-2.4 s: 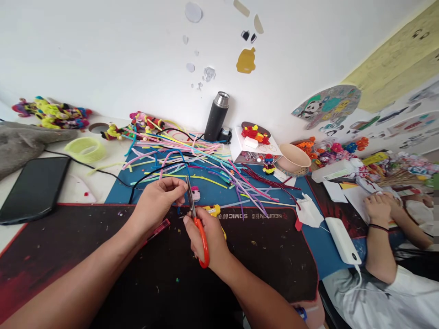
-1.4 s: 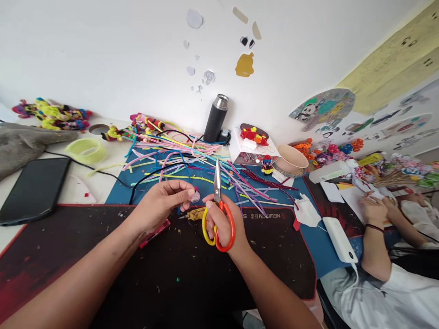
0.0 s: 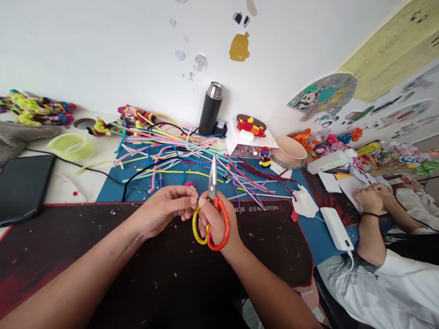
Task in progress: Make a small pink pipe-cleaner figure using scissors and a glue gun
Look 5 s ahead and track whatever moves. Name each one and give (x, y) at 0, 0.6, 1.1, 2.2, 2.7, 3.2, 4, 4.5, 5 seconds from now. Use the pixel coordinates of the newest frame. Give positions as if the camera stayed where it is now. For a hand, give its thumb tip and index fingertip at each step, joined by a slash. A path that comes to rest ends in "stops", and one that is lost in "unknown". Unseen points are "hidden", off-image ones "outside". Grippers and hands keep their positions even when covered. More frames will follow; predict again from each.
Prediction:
scissors with red and yellow handles: (212, 207) (187, 239) (164, 252) (169, 254) stops
small pink pipe-cleaner figure head: (189, 186) (189, 186) (189, 186) (189, 186) (189, 186) (193, 188) (197, 191) stops
tiny black pipe-cleaner piece: (198, 202) (151, 186) hidden (193, 204) hidden hidden (200, 194) stops
left hand: (203, 205)/(196, 203) (155, 186)/(152, 193) (188, 193)/(181, 192) (198, 207)/(192, 207) (195, 191)/(191, 175) (193, 192)/(192, 181) (195, 197)/(198, 185) stops
right hand: (199, 196)/(200, 200) (166, 251)/(174, 237) (161, 260)/(164, 249) (193, 204)/(196, 207) (204, 196)/(207, 202) (203, 194)/(205, 200) (199, 194)/(202, 199) stops

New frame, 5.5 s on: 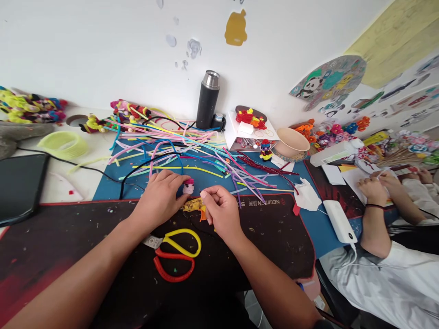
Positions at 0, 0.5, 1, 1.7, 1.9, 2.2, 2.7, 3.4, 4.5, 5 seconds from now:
yellow glue gun: (198, 207) (198, 207) (198, 207) (198, 207) (198, 207) (198, 207) (205, 208) (222, 200) (228, 191) (238, 185)
left hand: (188, 191)/(190, 180) (191, 189)/(188, 173) (195, 193)/(200, 193) (195, 195)/(199, 197) (196, 194)/(198, 195) (196, 193)/(198, 194) (187, 183)/(186, 184) (176, 174)/(173, 175) (185, 181)/(183, 181) (193, 187)/(193, 178)
right hand: (200, 191)/(204, 198) (202, 193)/(205, 199) (199, 194)/(203, 200) (199, 195)/(202, 201) (201, 194)/(202, 201) (213, 198)/(215, 205) (206, 221)/(213, 213) (224, 202)/(224, 208) (228, 197)/(218, 205) (240, 188)/(225, 197)

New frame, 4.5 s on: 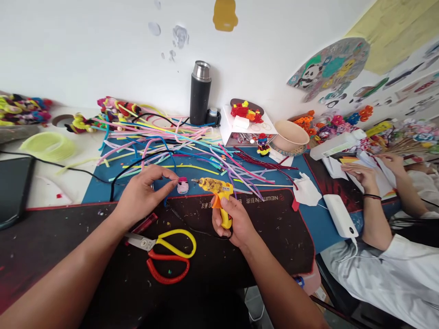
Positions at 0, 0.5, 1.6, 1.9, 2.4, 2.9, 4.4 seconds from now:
yellow glue gun: (218, 191) (228, 185) (220, 188) (215, 194) (216, 189) (212, 190) (211, 190)
left hand: (177, 181)/(176, 181) (185, 186)/(186, 177) (184, 188)/(187, 174) stops
right hand: (221, 196)/(212, 204) (233, 186)/(219, 196) (225, 190)/(208, 199) (215, 195)/(207, 210) (209, 190)/(213, 212) (204, 193)/(212, 208) (204, 193)/(211, 208)

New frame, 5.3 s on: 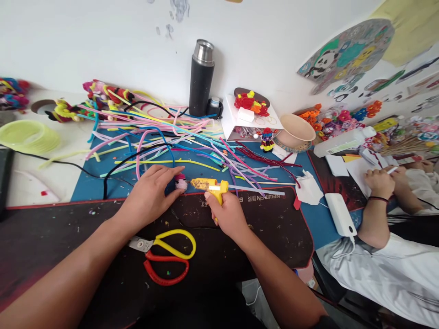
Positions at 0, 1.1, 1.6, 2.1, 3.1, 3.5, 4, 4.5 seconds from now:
yellow glue gun: (212, 188) (264, 196) (265, 194) (241, 196) (224, 203) stops
left hand: (182, 186)/(186, 168) (202, 174)/(200, 175) (201, 169)/(197, 172) (174, 168)/(167, 170) (189, 195)/(182, 195) (192, 198)/(186, 198) (192, 200)/(187, 200) (195, 202)/(190, 202)
right hand: (205, 192)/(212, 209) (241, 187)/(228, 193) (237, 187)/(222, 197) (216, 192)/(216, 205) (204, 202)/(205, 205) (192, 200)/(193, 201) stops

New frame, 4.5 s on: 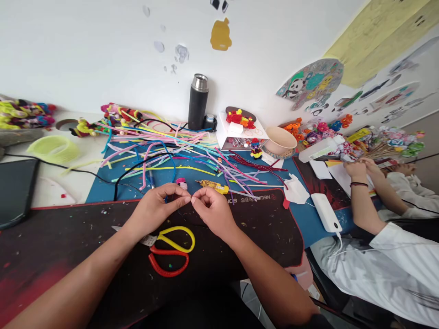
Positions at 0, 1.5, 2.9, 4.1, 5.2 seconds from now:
left hand: (195, 197)/(189, 200) (188, 194)/(190, 182) stops
right hand: (191, 199)/(193, 201) (192, 191)/(195, 195) stops

